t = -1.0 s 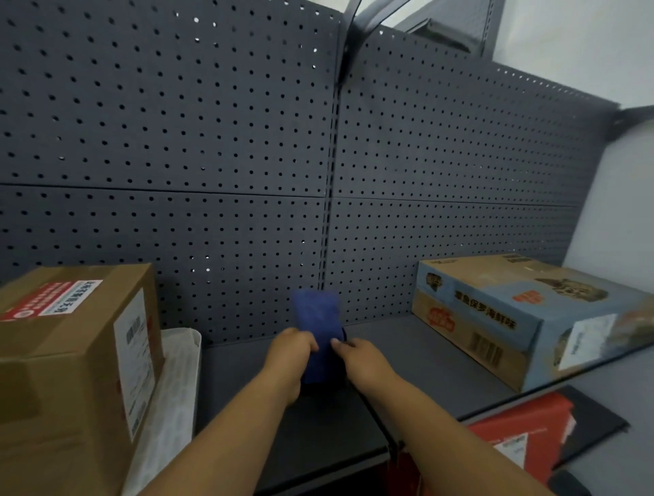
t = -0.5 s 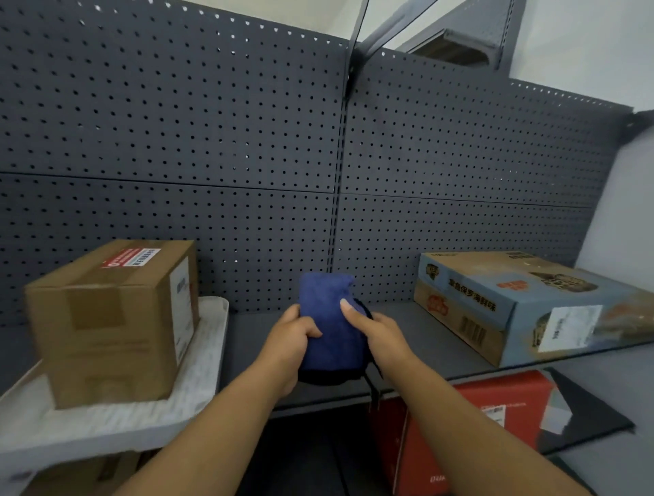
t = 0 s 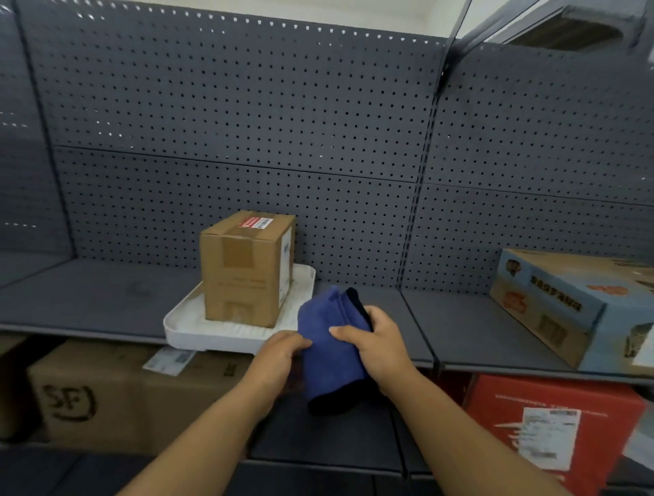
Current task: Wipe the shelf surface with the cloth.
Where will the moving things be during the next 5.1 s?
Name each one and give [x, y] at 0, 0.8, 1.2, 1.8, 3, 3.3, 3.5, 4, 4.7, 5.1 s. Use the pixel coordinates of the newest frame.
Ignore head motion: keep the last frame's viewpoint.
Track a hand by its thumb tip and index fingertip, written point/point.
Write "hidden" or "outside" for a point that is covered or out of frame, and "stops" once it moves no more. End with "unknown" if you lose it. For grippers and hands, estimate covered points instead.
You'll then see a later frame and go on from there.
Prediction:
blue cloth with black trim: [333, 350] [110, 321] [150, 283] [146, 295] outside [63, 304] [123, 301] [149, 296] [33, 283] [18, 284]
left hand: [309, 343]/[311, 344] [38, 305]/[45, 310] [48, 278]/[51, 280] [25, 277]/[31, 275] outside outside outside [8, 283]/[25, 277] outside/[15, 273] outside/[10, 280]
right hand: [332, 331]/[341, 317] [105, 300]/[128, 290] [148, 263]/[161, 261] [144, 288]/[148, 296] outside/[6, 297] [58, 299]/[71, 302] [122, 293]/[127, 301] [154, 281]/[156, 290] [25, 272]/[41, 278] [28, 282]/[18, 277]

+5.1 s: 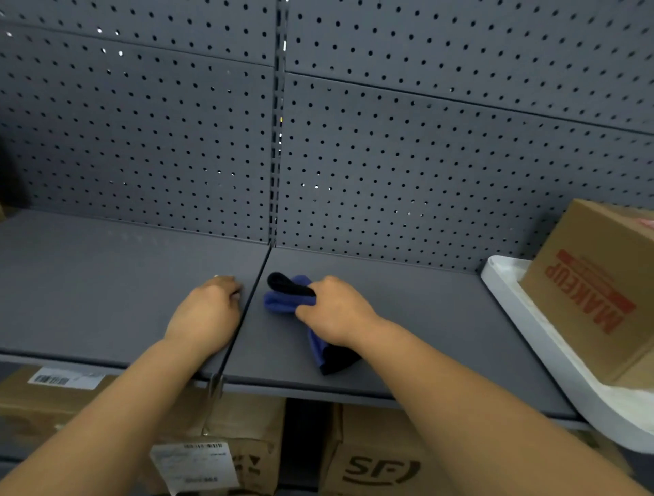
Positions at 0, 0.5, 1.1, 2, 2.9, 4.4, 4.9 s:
blue cloth with black trim: [301, 312] [458, 312] [400, 274] [270, 283] [362, 292] outside outside
left hand: [232, 294]/[237, 287] [245, 287]/[249, 280] [242, 285]/[245, 271] [208, 285]/[216, 278] [281, 250]/[277, 263] outside outside
right hand: [302, 305]/[312, 306] [461, 297]/[463, 311] [400, 261]/[405, 269] [278, 290]/[267, 296] [349, 274]/[349, 264] outside outside

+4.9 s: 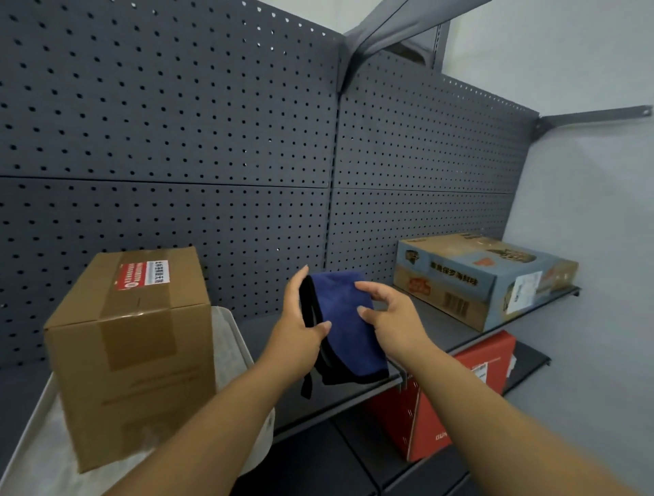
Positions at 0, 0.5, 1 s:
blue cloth with black trim: [344, 327] [315, 320] [302, 329]
left hand: [328, 321]/[311, 267] [298, 313]/[295, 293] [287, 324]/[278, 312]
right hand: [361, 308]/[354, 285] [327, 311]/[316, 286] [313, 322]/[303, 314]

